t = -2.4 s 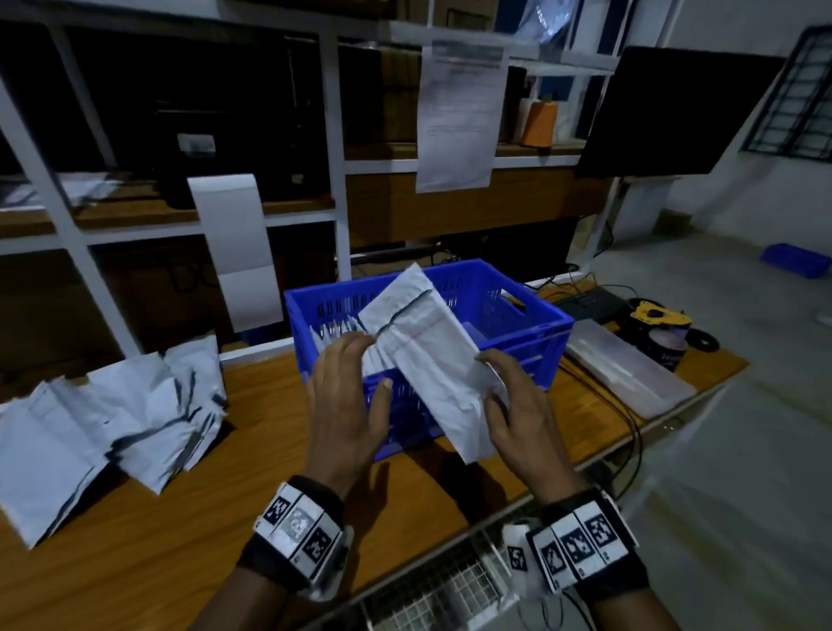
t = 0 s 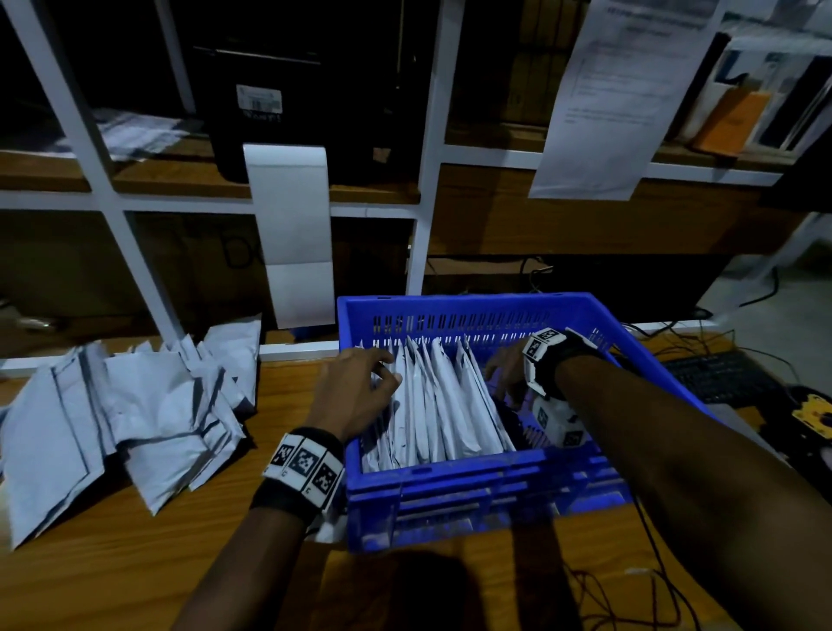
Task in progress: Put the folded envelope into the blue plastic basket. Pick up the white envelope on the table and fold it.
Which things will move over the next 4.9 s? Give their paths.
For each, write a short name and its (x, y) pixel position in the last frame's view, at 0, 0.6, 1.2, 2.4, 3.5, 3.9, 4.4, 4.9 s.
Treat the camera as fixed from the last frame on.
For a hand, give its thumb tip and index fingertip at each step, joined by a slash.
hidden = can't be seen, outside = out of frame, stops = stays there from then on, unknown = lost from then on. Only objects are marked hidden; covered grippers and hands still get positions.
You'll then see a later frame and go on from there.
left hand: (400, 373)/(393, 359) (397, 372)/(393, 362) (381, 426)/(382, 398) outside outside outside outside outside
right hand: (500, 391)/(489, 376) (501, 383)/(484, 367) (433, 410)/(420, 375) outside outside outside outside outside

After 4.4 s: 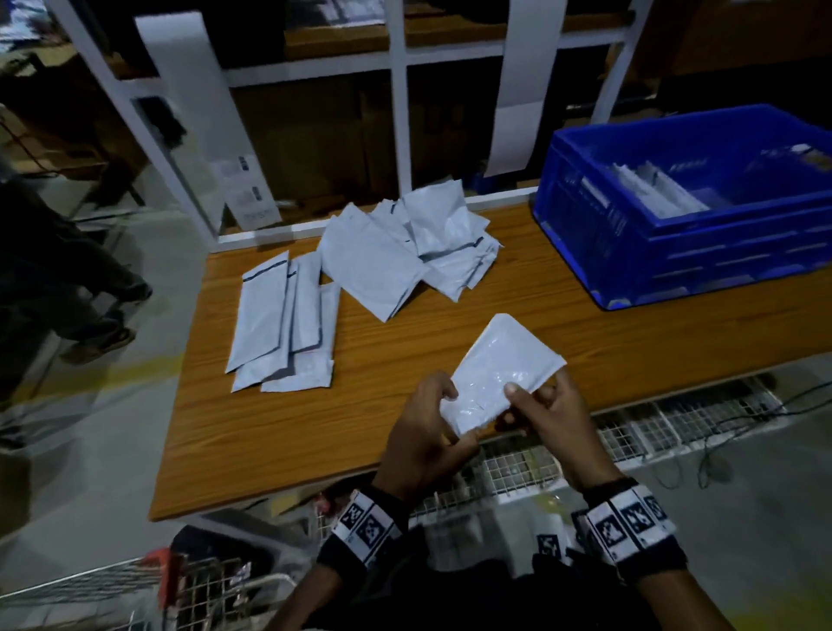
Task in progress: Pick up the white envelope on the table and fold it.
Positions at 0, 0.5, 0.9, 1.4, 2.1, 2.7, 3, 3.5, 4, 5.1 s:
small white envelope: (501, 373) (556, 377) (562, 373) (543, 364) (533, 345) (545, 354) (540, 354) (541, 354) (537, 359) (550, 380)
left hand: (475, 434)/(458, 402) (518, 401)/(514, 390) (525, 360)/(516, 347) (535, 381)/(512, 345) (520, 350)/(504, 335) (534, 368)/(516, 340) (525, 374)/(515, 345) (530, 366)/(513, 340) (511, 374)/(502, 345) (520, 381)/(511, 337)
right hand: (514, 387)/(531, 359) (580, 403)/(586, 377) (570, 354)/(562, 340) (543, 366)/(535, 338) (537, 344)/(532, 323) (552, 370)/(540, 339) (548, 368)/(537, 343) (542, 365)/(533, 336) (536, 364)/(525, 344) (538, 369)/(540, 342)

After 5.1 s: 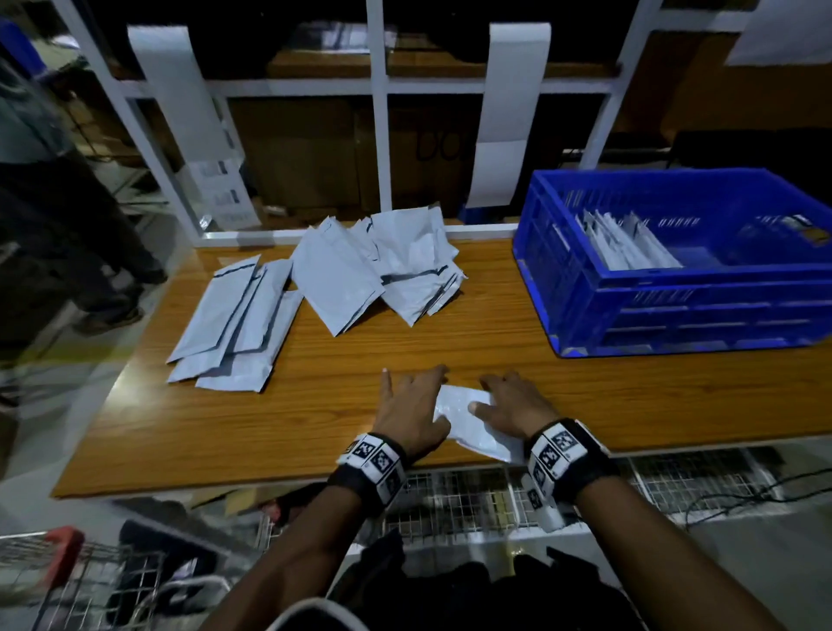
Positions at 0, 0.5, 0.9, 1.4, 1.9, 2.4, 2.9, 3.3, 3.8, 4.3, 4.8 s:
small white envelope: (471, 420) (471, 384) (468, 409) (456, 412) (461, 402) (457, 405) (449, 410) stops
left hand: (445, 416)/(446, 369) (442, 400)/(455, 358) (447, 397)/(443, 401) (452, 419)/(448, 387) (452, 411)/(454, 385) (450, 415)/(451, 396) (428, 405)/(436, 376) (430, 404)/(435, 375) (420, 411)/(426, 394) (410, 411)/(418, 380) (413, 413)/(423, 380)
right hand: (470, 407)/(482, 379) (501, 397)/(494, 393) (496, 411)/(489, 420) (472, 410)/(478, 388) (471, 411)/(486, 379) (468, 401)/(481, 378) (471, 406)/(480, 381) (470, 400)/(477, 379) (470, 400)/(468, 369) (432, 405)/(440, 378) (473, 392)/(496, 371)

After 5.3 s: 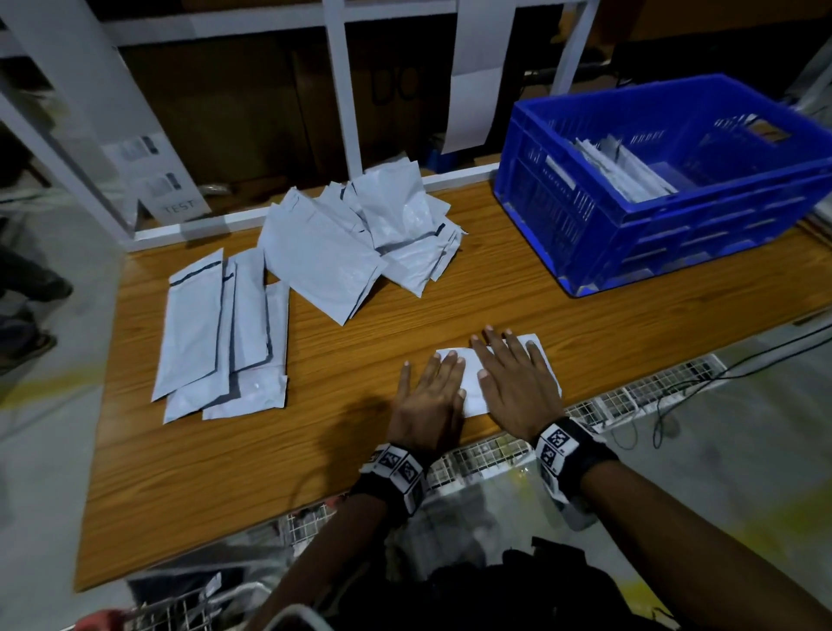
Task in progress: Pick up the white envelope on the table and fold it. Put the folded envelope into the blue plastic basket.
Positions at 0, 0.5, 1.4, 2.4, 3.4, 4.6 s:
small white envelope: (484, 379) (488, 374) (593, 357) (731, 109) (650, 171) (636, 175)
left hand: (460, 393)/(458, 367) (458, 388)/(456, 353) (567, 357)/(518, 331) (662, 132)/(654, 102) (615, 132)/(601, 140) (601, 132)/(591, 144)
right hand: (487, 370)/(482, 338) (514, 346)/(514, 328) (638, 342)/(642, 353) (773, 112)/(772, 109) (671, 161)/(660, 159) (640, 147)/(659, 159)

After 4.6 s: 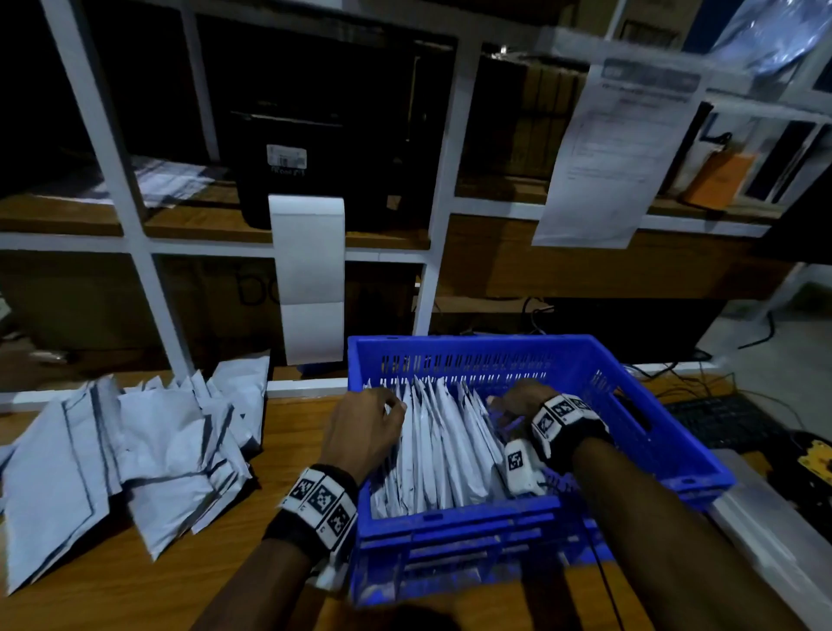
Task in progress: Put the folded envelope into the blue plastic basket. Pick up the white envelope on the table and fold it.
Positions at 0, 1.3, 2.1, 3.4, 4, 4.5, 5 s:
small white envelope: (486, 429) (464, 532) hidden hidden hidden hidden hidden
left hand: (403, 395)/(399, 402) outside outside outside outside outside outside
right hand: (489, 401)/(509, 418) outside outside outside outside outside outside

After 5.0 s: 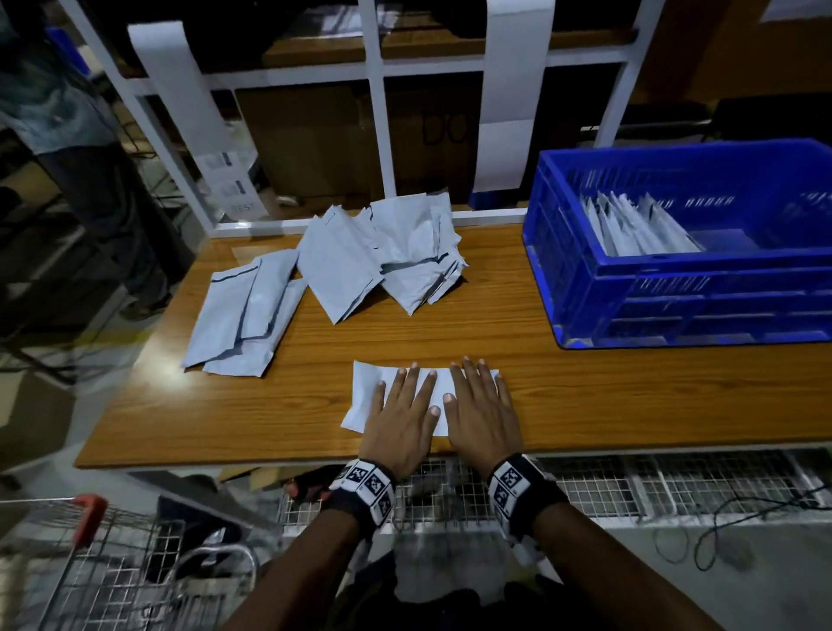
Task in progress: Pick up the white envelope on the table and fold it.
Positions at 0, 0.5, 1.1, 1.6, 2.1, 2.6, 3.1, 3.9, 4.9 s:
left hand: (433, 406)/(430, 373) (434, 394)/(436, 365) (433, 393)/(435, 370) (435, 396)/(430, 366) (393, 384)/(394, 349) (390, 385)/(394, 369) (382, 389)/(387, 359) (382, 382)/(384, 352) (415, 395)/(421, 368)
right hand: (451, 394)/(457, 366) (454, 390)/(459, 365) (457, 391)/(460, 359) (456, 390)/(455, 365) (455, 386)/(456, 361) (443, 356)/(450, 355) (408, 383)/(421, 361) (428, 375)/(467, 355) (433, 393)/(451, 359)

